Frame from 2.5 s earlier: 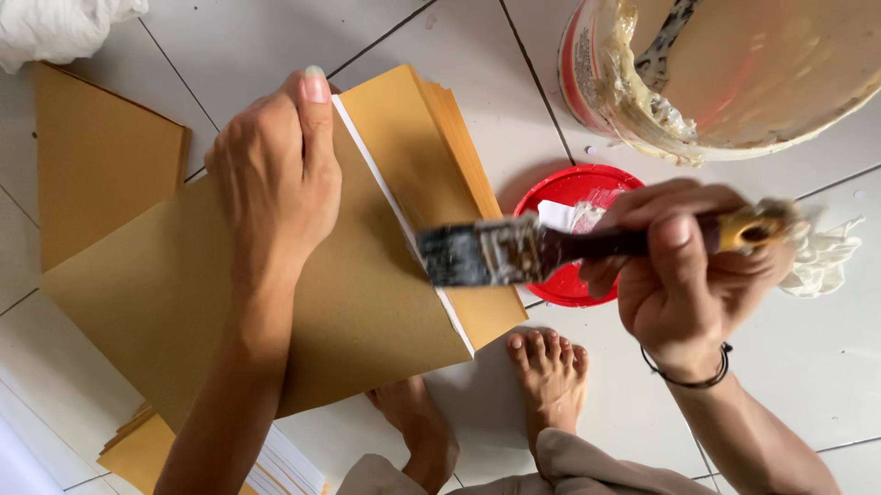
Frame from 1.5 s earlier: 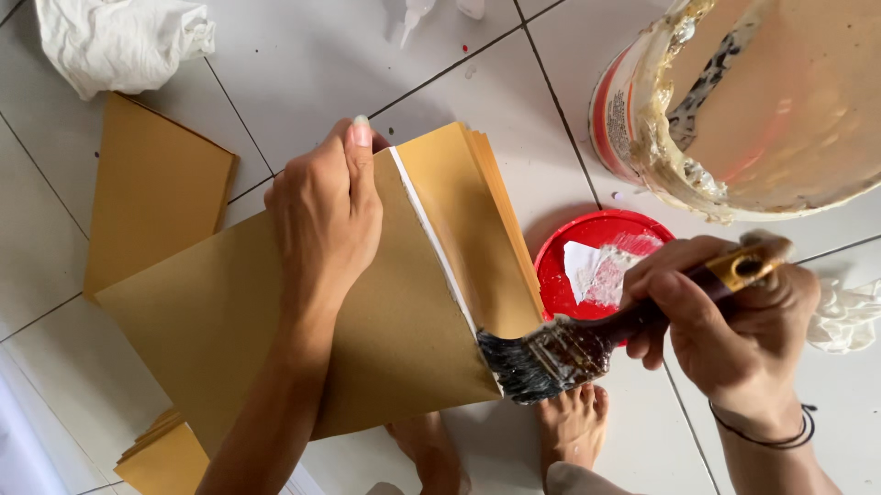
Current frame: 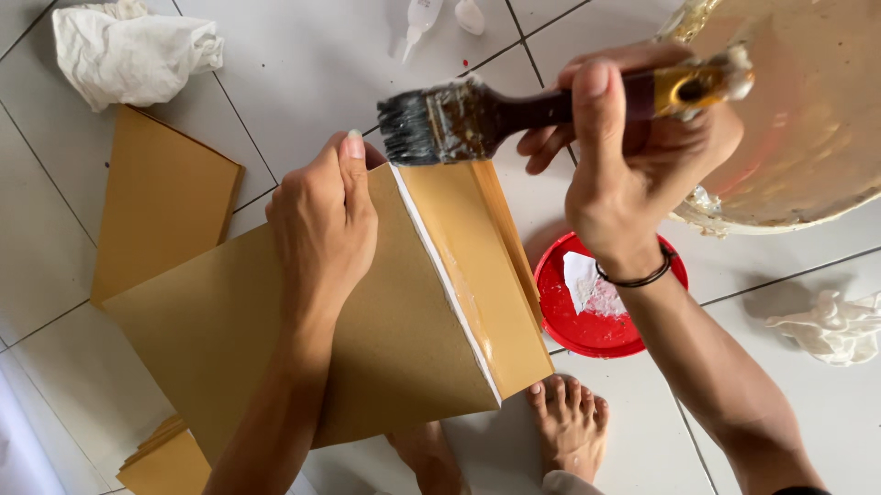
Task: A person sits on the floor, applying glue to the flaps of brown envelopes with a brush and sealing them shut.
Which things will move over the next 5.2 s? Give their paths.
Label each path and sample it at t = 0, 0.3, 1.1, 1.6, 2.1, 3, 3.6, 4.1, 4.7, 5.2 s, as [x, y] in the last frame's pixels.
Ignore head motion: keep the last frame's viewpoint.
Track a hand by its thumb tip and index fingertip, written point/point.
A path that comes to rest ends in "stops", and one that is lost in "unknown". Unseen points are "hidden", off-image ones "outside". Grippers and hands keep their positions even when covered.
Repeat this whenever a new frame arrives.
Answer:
paintbrush with dark wooden handle: [551, 109] [572, 170] [618, 213] [548, 178] [628, 250] outside outside outside [389, 373] [339, 138]
left hand: [349, 152]/[371, 185] [350, 152]/[372, 183] [350, 147]/[372, 187] [337, 149]/[366, 181] [348, 146]/[369, 180] [350, 148]/[363, 172] [363, 138]/[368, 155] [364, 141]/[374, 163] [282, 129]/[323, 137] [260, 132]/[318, 153]
right hand: [599, 71]/[578, 102] [628, 148]/[606, 159] [695, 182]/[678, 209] [576, 155]/[569, 161] [705, 244]/[682, 242] outside outside outside [364, 330]/[373, 351] [295, 100]/[350, 134]

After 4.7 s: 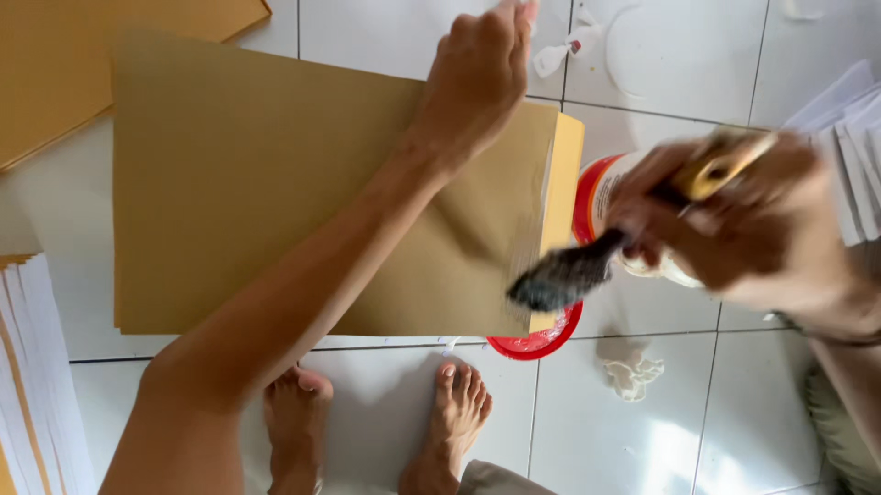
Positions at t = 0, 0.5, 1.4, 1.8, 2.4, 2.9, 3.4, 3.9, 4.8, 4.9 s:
paintbrush with dark wooden handle: [626, 231] [686, 61] [639, 406] [591, 424] [643, 358] [634, 164] [654, 115] [638, 154] [690, 196] [691, 229]
left hand: [525, 23]/[518, 54] [536, 11]/[521, 62] [488, 73]/[510, 87] [476, 84]/[497, 116] [475, 82]/[504, 108] [527, 19]/[533, 52] outside/[531, 41] outside/[529, 44] [569, 34]/[539, 92] [572, 34]/[540, 88]
right hand: [626, 191]/[626, 209] [699, 20]/[690, 64] [688, 393]/[673, 405] [616, 421]/[607, 425] [663, 336]/[649, 348] [636, 123]/[633, 137] [658, 45]/[651, 89] [629, 98]/[634, 154] [750, 193]/[722, 205] [739, 219]/[708, 228]

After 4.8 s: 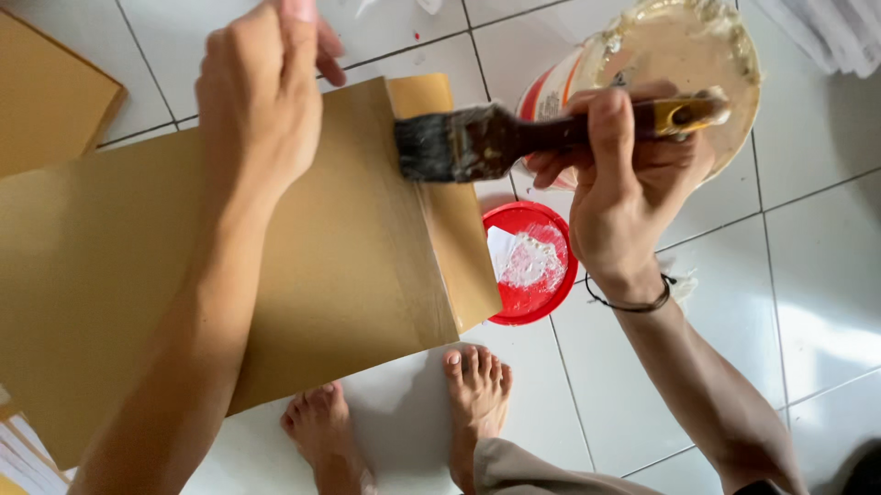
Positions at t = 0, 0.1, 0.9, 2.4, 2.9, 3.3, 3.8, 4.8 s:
paintbrush with dark wooden handle: [551, 133] [567, 174] [600, 237] [491, 168] [643, 173] outside outside [505, 360]
left hand: [299, 2]/[338, 74] [300, 1]/[337, 69] outside/[334, 58] outside/[322, 61] outside/[244, 50] outside/[161, 42] outside/[171, 35] outside/[194, 36]
right hand: [614, 106]/[599, 126] [614, 145]/[593, 163] [594, 225]/[609, 234] [508, 192]/[509, 195] [639, 178]/[640, 160] outside outside [485, 330]/[505, 365]

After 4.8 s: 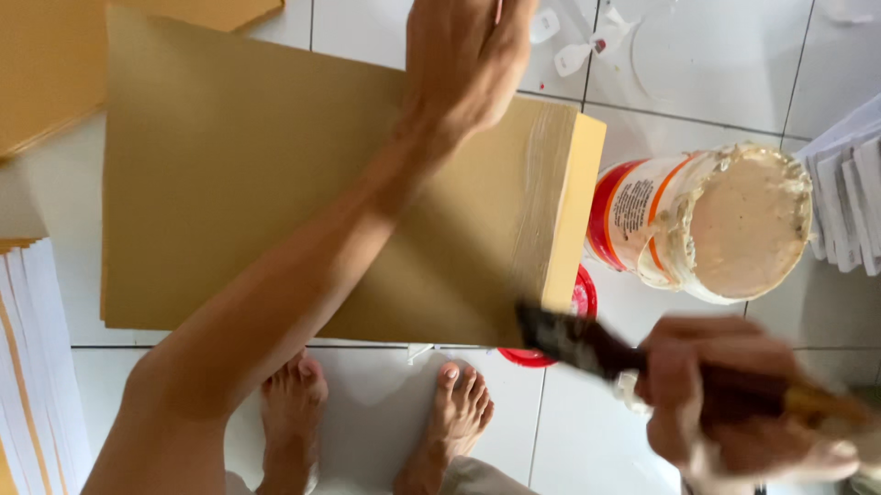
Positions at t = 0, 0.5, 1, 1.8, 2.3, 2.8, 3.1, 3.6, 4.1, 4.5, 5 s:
paintbrush with dark wooden handle: [674, 374] [676, 438] [638, 305] stops
large brown envelope: [337, 195] [337, 195] [337, 195] [337, 195] [337, 195] [343, 181] [353, 181] [325, 182] [320, 191] [323, 194] [326, 197]
small crumpled white cloth: [418, 352] [418, 352] [418, 352] [418, 352] [418, 352] [418, 352] [418, 352] [418, 352] [460, 375] [622, 379] [589, 283]
right hand: [661, 343]/[650, 382] [694, 412]/[680, 430] [640, 299]/[644, 311] [618, 343]/[619, 340] [581, 326]/[586, 309] [578, 318]/[599, 312] [586, 330]/[597, 331] [502, 366]/[503, 366] [464, 392]/[455, 379] [617, 381]/[632, 391] [586, 280]/[601, 284]

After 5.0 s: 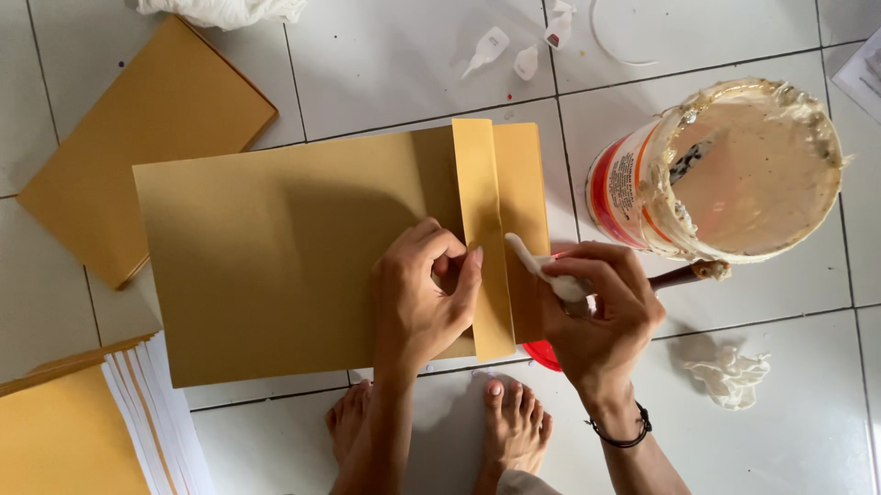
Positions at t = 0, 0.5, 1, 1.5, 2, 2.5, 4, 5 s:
large brown envelope: [328, 256] [319, 253] [320, 263] [318, 264] [317, 263] [320, 263] [308, 258] [306, 248]
small crumpled white cloth: [553, 278] [500, 286] [507, 323] [504, 303] [503, 275] [485, 141] [498, 345] [477, 205]
left hand: [477, 260]/[460, 284] [470, 257]/[448, 287] [470, 246]/[449, 272] [467, 192]/[445, 217] [465, 193]/[450, 215] [465, 194]/[451, 211] [464, 190]/[445, 211] [491, 186]/[458, 122]
right hand: [539, 276]/[549, 276] [507, 294]/[505, 283] [509, 328]/[517, 310] [510, 311]/[512, 294] [500, 270]/[507, 268] [485, 138]/[489, 141] [504, 344]/[499, 333] [475, 221]/[473, 213]

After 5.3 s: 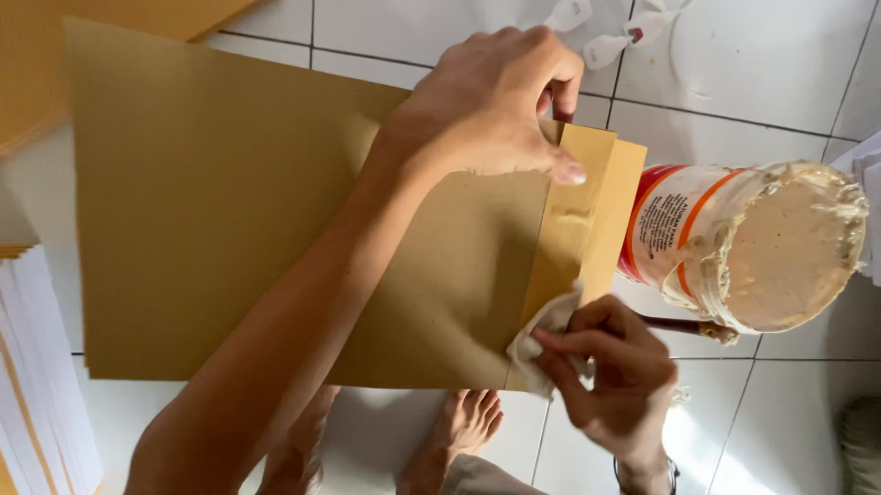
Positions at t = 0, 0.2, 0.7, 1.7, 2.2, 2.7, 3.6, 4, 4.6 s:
large brown envelope: [324, 227] [321, 226] [334, 230] [357, 217] [341, 228] [337, 237] [350, 242] [377, 255] [397, 261]
small crumpled white cloth: [540, 346] [578, 194] [579, 183] [578, 118] [602, 141] [584, 214] [553, 311] [597, 168] [601, 148]
left hand: [573, 200]/[552, 133] [582, 145]/[552, 137] [573, 139]/[549, 134] outside/[543, 108] [614, 15]/[539, 110] [615, 27]/[537, 120] [623, 74]/[544, 126] [626, 61]/[545, 126] [621, 51]/[546, 132]
right hand: [535, 350]/[542, 336] [573, 199]/[588, 189] [570, 192]/[586, 184] [556, 135]/[570, 130] [602, 163]/[612, 186] [582, 223]/[608, 270] [559, 315]/[562, 319] [599, 186]/[597, 201] [612, 126]/[605, 142]

